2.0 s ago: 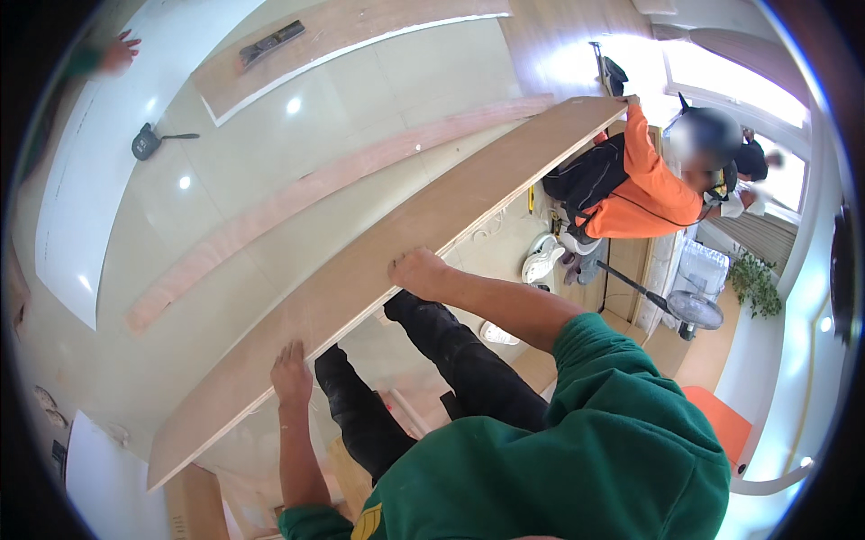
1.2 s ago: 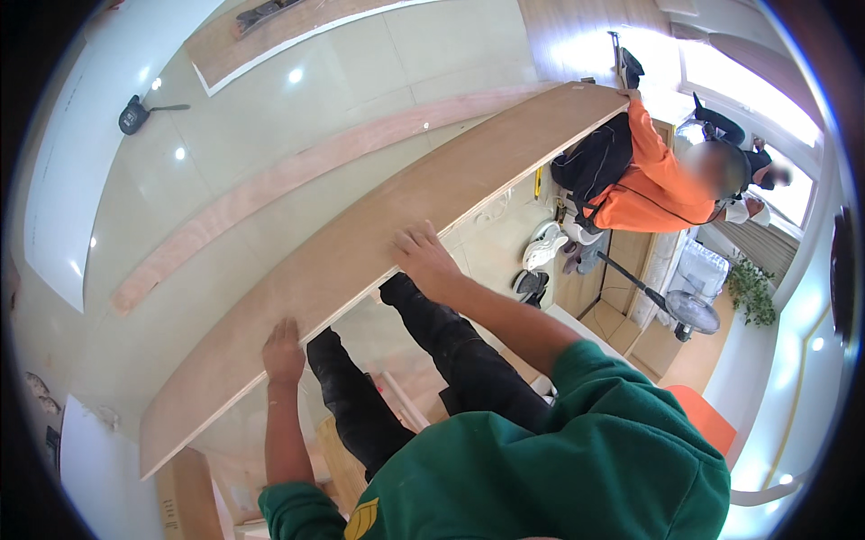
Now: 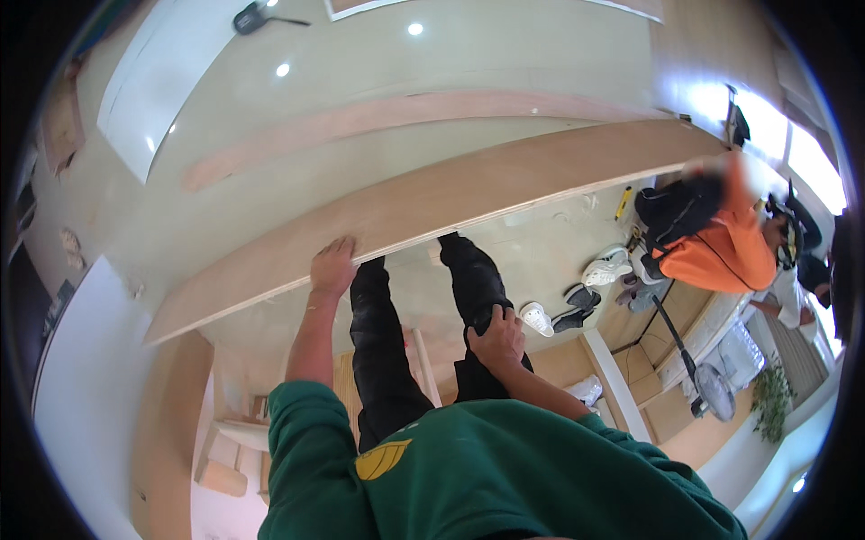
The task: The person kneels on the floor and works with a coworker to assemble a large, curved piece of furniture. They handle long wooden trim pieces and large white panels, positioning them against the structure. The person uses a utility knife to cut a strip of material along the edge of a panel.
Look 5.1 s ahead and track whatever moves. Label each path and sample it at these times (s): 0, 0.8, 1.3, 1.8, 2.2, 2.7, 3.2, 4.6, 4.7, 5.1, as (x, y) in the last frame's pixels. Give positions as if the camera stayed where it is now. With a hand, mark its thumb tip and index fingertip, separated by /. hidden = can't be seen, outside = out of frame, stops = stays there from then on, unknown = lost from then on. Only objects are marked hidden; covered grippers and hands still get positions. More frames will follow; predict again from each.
long plywood panel with one white face: (403, 209) (454, 189) (456, 190) (381, 217) (384, 218) (422, 200) (449, 187) stops

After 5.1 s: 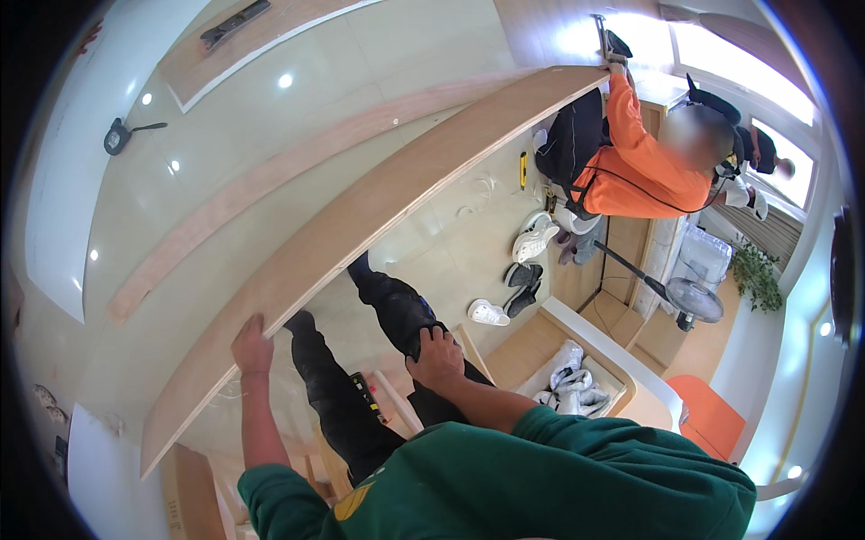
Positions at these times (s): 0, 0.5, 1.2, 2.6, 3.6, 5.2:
long plywood panel with one white face: (338, 232) (337, 240) (315, 236) (293, 205) (328, 219) (292, 242)
left hand: (263, 331)/(258, 315) (266, 331)/(260, 316) (251, 314)/(242, 303) (199, 242)/(182, 241) (215, 238)/(207, 250) (222, 239)/(214, 236)
right hand: (412, 359)/(426, 337) (412, 358)/(427, 337) (415, 350)/(430, 329) (358, 208)/(335, 215) (353, 260)/(351, 261) (341, 257)/(346, 258)

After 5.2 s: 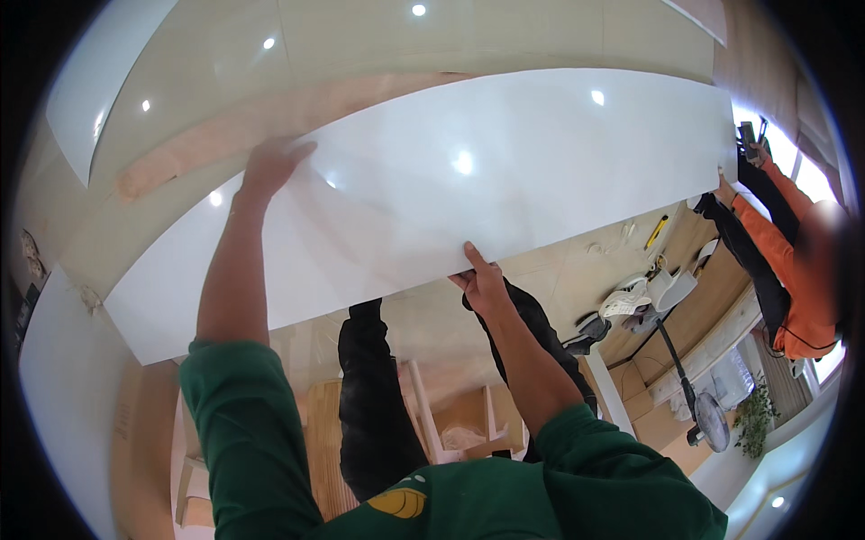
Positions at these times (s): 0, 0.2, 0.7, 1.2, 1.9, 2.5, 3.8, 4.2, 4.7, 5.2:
long plywood panel with one white face: (412, 193) (421, 199) (474, 231) (464, 224) (442, 203) (472, 194) (329, 231) (338, 234) (379, 215) (407, 200)
left hand: (314, 144)/(301, 134) (319, 152)/(303, 138) (360, 363)/(341, 310) (298, 329)/(318, 288) (284, 289)/(302, 253) (298, 294)/(311, 258) (327, 281)/(332, 247) (329, 285)/(334, 250) (326, 281)/(332, 250) (322, 270)/(324, 244)
right hand: (466, 242)/(464, 241) (472, 255)/(469, 254) (459, 316)/(448, 319) (449, 288)/(436, 298) (516, 396)/(532, 368) (502, 389)/(523, 367) (511, 384)/(532, 359) (510, 381)/(534, 357) (507, 382)/(531, 358) (503, 378)/(527, 356)

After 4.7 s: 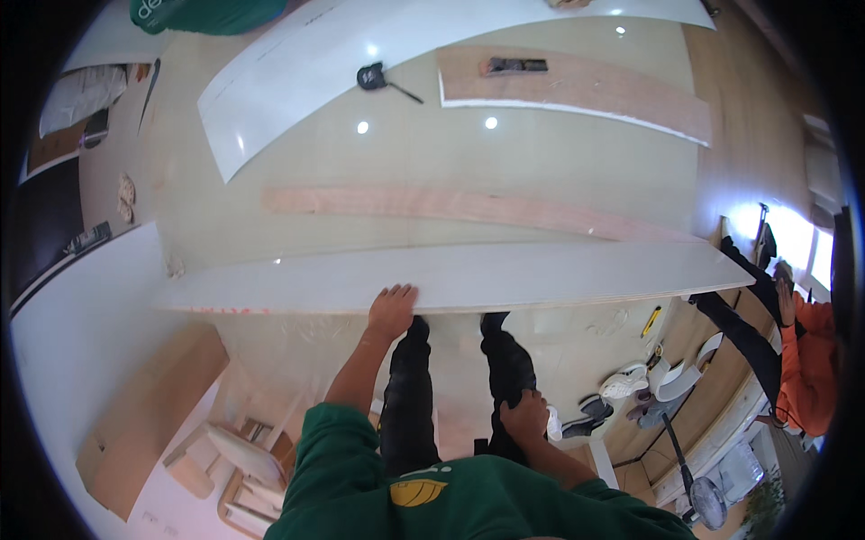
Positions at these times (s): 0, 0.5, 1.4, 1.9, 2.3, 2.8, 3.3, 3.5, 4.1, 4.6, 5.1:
long plywood panel with one white face: (446, 278) (464, 273) (498, 261) (501, 269) (497, 267) (502, 270) (496, 271) (498, 267) (497, 269) (486, 272) (484, 266)
left hand: (404, 309)/(413, 291) (404, 302)/(409, 287) (407, 291)/(407, 281) (397, 295)/(401, 282) (393, 289)/(396, 276) (390, 292)/(393, 277) (390, 292)/(393, 277) (388, 292)/(393, 276) (388, 294)/(392, 278) (409, 300)/(403, 277) (425, 297)/(412, 276)
right hand: (506, 405)/(526, 394) (504, 402)/(524, 393) (501, 405)/(519, 397) (499, 404)/(513, 397) (496, 403)/(511, 396) (496, 405)/(506, 398) (495, 405)/(507, 399) (496, 405)/(508, 400) (499, 404)/(511, 399) (503, 406)/(517, 399) (505, 406)/(523, 397)

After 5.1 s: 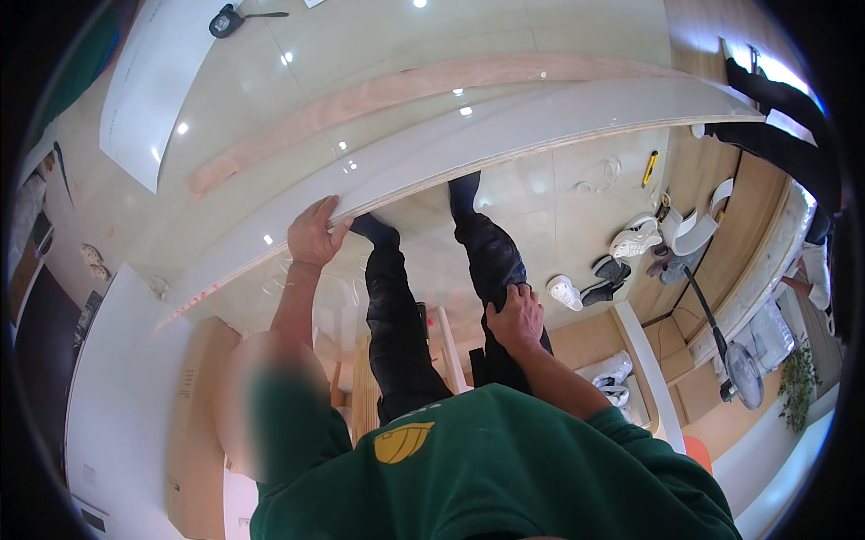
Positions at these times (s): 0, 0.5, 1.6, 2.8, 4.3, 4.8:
long plywood panel with one white face: (412, 155) (419, 152) (447, 154) (453, 155) (440, 160) (455, 157)
left hand: (353, 217)/(335, 198) (332, 210)/(331, 201) (333, 222)/(330, 204) (338, 225)/(337, 210) (340, 233)/(344, 214) (315, 271)/(321, 273)
right hand: (493, 308)/(512, 290) (490, 308)/(507, 293) (487, 305)/(502, 294) (488, 306)/(503, 296) (445, 181)/(458, 177) (450, 191)/(456, 182)

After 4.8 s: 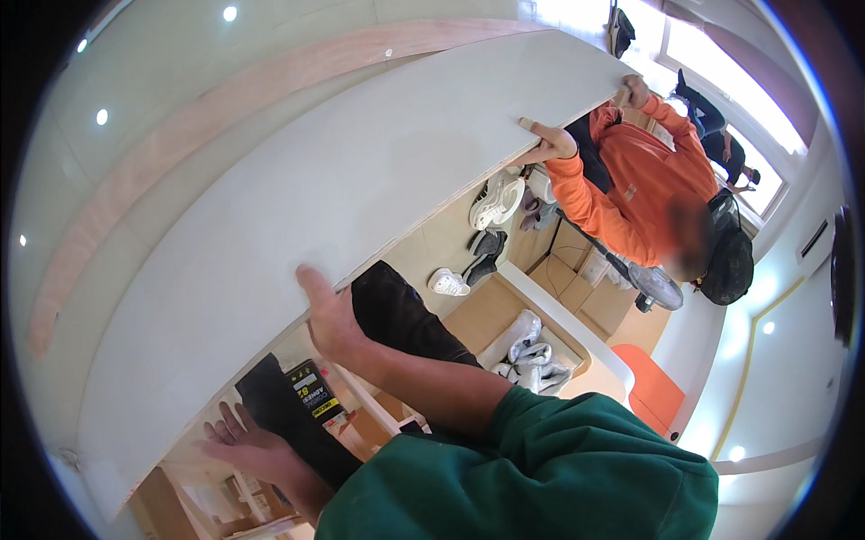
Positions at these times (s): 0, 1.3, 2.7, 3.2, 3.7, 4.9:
left hand: (198, 441)/(203, 424) (164, 415)/(162, 387) (166, 413)/(166, 384) (166, 412)/(165, 384) (167, 413)/(164, 382) (165, 423)/(164, 392)
right hand: (300, 270)/(303, 248) (302, 277)/(298, 269) (310, 271)/(305, 256) (311, 271)/(308, 255) (309, 271)/(300, 266) (316, 274)/(308, 274)

